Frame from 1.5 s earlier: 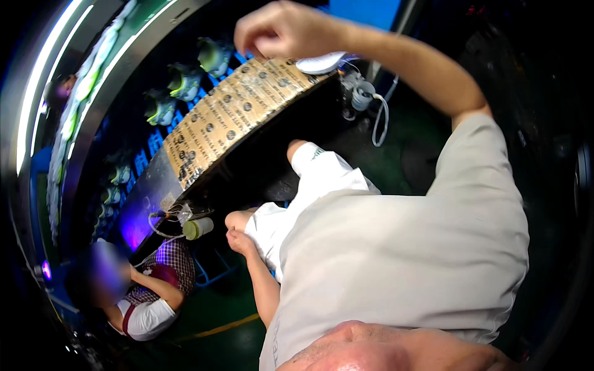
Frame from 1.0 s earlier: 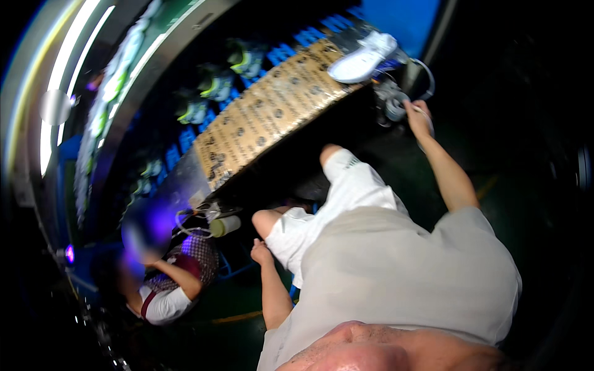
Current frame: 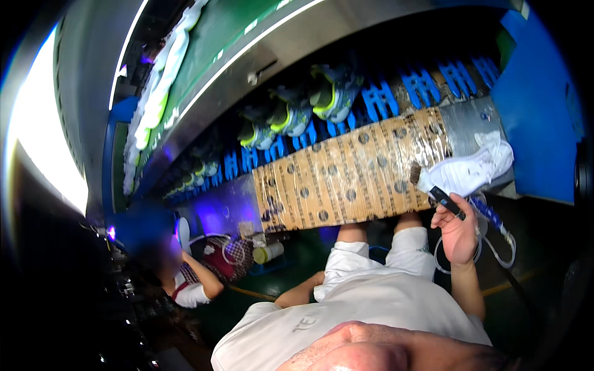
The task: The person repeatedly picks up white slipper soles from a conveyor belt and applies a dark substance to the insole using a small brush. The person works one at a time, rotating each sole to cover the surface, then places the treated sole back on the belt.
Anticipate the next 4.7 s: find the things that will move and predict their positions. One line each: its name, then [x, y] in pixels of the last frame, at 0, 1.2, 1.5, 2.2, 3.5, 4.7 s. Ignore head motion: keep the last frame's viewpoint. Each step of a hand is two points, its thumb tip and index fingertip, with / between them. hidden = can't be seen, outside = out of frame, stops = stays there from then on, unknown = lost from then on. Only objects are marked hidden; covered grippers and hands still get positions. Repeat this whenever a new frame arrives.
black-handled brush with feed tube: [442, 198] [413, 207] [429, 190] [441, 238] [266, 257] [287, 258]
white sole with green heel: hidden [181, 20] [203, 5] [221, 66] [286, 202] [291, 194]
left hand: [333, 266]/[337, 269] [184, 42]/[172, 32] [205, 16]/[195, 20] [147, 112]/[157, 83] [256, 170]/[287, 164] [251, 153]/[304, 147]
right hand: [473, 216]/[451, 194] [414, 209]/[414, 187] [423, 199]/[425, 179] [437, 234]/[445, 209] [284, 237]/[272, 226] [305, 249]/[289, 240]

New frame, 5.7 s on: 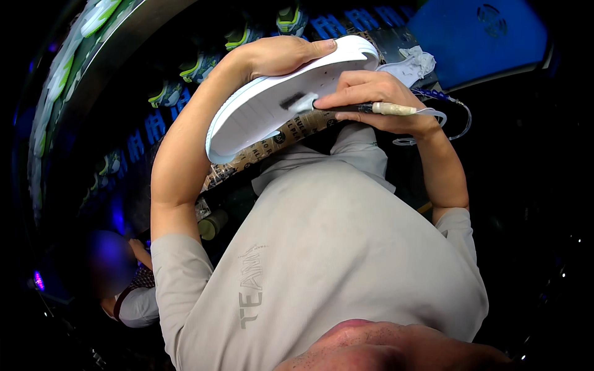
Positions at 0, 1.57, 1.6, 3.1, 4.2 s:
black-handled brush with feed tube: [342, 108] [399, 110] [401, 109] [309, 84] [323, 111]
white sole with green heel: [100, 15] outside outside [287, 98] [259, 47]
left hand: [339, 46]/[323, 63] [110, 3]/[94, 18] [111, 14]/[95, 27] [250, 80]/[278, 72] [207, 20]/[273, 12]
right hand: [339, 121]/[322, 108] [397, 122]/[389, 103] [395, 121]/[387, 102] [313, 84]/[298, 78] [325, 118]/[307, 106]

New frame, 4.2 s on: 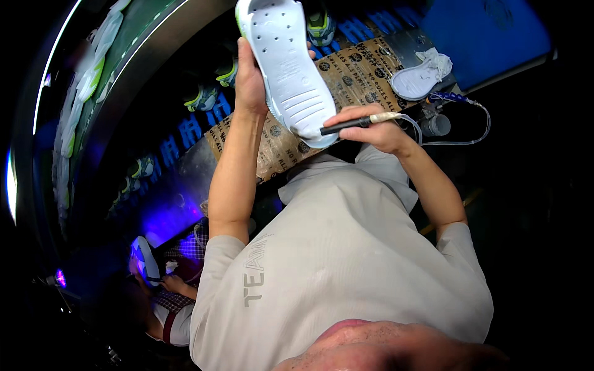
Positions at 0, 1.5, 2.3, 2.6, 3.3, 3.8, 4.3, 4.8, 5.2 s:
black-handled brush with feed tube: [347, 124] [387, 106] [413, 121] [406, 112] [345, 101] [326, 85] [327, 104] [342, 120] [341, 135]
white sole with green heel: [287, 70] [296, 102] hidden hidden hidden hidden hidden hidden hidden
white sole with green heel: [97, 65] [97, 65] [97, 65] [94, 71] [296, 137] [302, 116] [299, 109] [286, 89] [298, 80]
left hand: [238, 41]/[297, 34] [335, 56]/[320, 75] [117, 6]/[103, 14] [98, 83]/[89, 92] [251, 110]/[292, 99] [269, 97]/[298, 87] [258, 88]/[295, 75] [231, 67]/[280, 47] [262, 24]/[317, 31]
right hand: [349, 130]/[333, 119] [381, 120]/[363, 107] [410, 135]/[400, 113] [405, 123]/[393, 105] [349, 99]/[335, 94] [337, 81]/[320, 80] [334, 101]/[318, 97] [346, 119]/[329, 116] [336, 152]/[319, 139]

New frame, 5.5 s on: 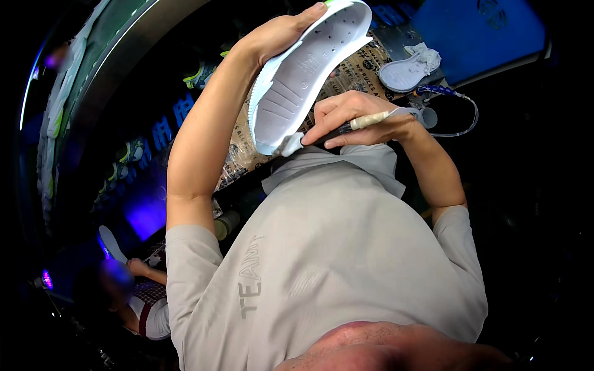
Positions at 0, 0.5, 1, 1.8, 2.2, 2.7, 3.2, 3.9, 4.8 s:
black-handled brush with feed tube: [332, 133] [353, 115] [371, 89] [431, 59] [408, 70] [391, 73] [396, 78] [303, 65] [320, 123]
white sole with green heel: [302, 77] [301, 89] [290, 80] outside outside outside outside hidden hidden
white sole with green heel: hidden hidden hidden outside outside outside [128, 33] [281, 111] [241, 45]
left hand: [326, 8]/[327, 23] [350, 34]/[337, 48] [331, 30]/[316, 43] unknown
right hand: [332, 150]/[310, 140] [347, 131]/[326, 123] [364, 106]/[346, 92] [436, 74]/[414, 50] [406, 78]/[393, 64] [391, 79]/[380, 69] [409, 83]/[396, 71] [294, 72]/[287, 55] [314, 140]/[296, 125]

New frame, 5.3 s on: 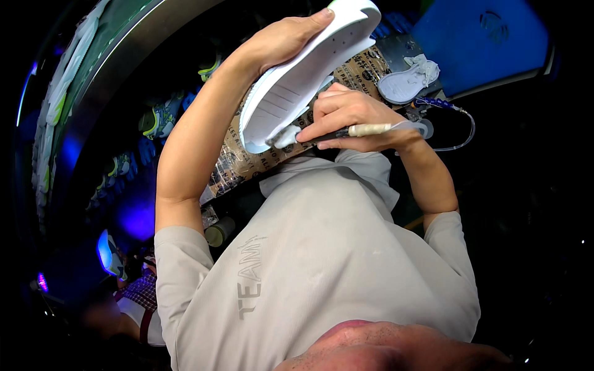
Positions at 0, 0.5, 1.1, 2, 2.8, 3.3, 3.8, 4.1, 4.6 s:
black-handled brush with feed tube: [329, 134] [348, 122] [376, 95] [398, 126] [379, 116] [393, 89] [323, 94] [299, 75] [309, 81]
white sole with green heel: [303, 77] [290, 95] [283, 95] hidden hidden hidden hidden hidden hidden
white sole with green heel: [63, 85] [63, 85] [63, 85] [63, 85] [65, 90] [97, 72] [264, 124] [276, 102] [277, 96]
left hand: [332, 15]/[329, 35] [341, 46]/[329, 61] [321, 51]/[303, 70] unknown
right hand: [323, 150]/[304, 139] [340, 136]/[322, 126] [366, 109]/[351, 95] [389, 138]/[381, 119] [380, 127]/[367, 107] [403, 95]/[386, 77] [330, 94]/[313, 86] [301, 69]/[286, 68] [315, 81]/[298, 76]

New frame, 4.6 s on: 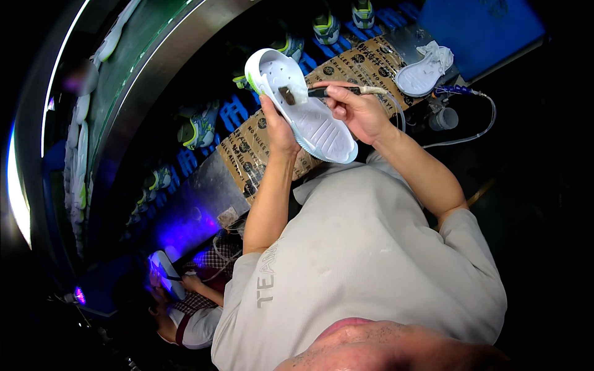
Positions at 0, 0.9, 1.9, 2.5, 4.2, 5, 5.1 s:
black-handled brush with feed tube: [327, 92] [350, 134] [367, 116] [399, 80] [370, 102] [309, 128] [308, 122]
white sole with green heel: [301, 109] [276, 86] [301, 109] [271, 88] hidden hidden hidden
white sole with green heel: hidden hidden hidden hidden [295, 150] [277, 122] [274, 121]
left hand: [257, 97]/[286, 77] [217, 52]/[280, 33] [333, 54]/[323, 68] [262, 26]/[283, 42] [244, 116]/[279, 95] [234, 98]/[273, 75] [230, 99]/[270, 75]
right hand: [332, 91]/[315, 88] [349, 151]/[331, 142] [363, 132]/[343, 125] [401, 101]/[380, 78] [373, 104]/[357, 94] [300, 147]/[286, 136] [300, 140]/[287, 128]

